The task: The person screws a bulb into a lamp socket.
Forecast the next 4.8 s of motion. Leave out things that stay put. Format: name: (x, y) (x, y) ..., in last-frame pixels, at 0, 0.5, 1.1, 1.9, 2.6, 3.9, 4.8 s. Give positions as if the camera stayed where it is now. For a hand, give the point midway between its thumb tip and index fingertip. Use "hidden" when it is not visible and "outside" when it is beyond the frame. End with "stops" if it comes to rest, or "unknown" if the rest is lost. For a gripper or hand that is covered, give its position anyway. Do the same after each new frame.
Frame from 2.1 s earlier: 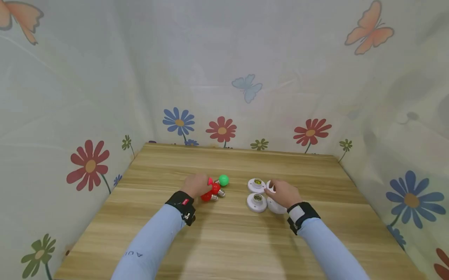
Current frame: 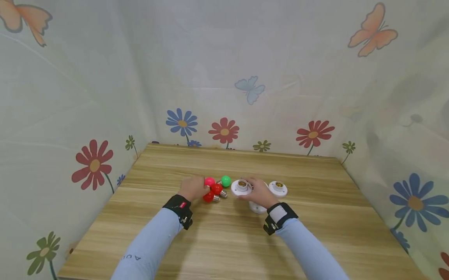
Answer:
white round lamp socket: (241, 187) (239, 192) stops
pink light bulb: (209, 183) (211, 183) (219, 169) (241, 184) stops
left hand: (209, 188) (212, 174) (227, 168) (246, 183) stops

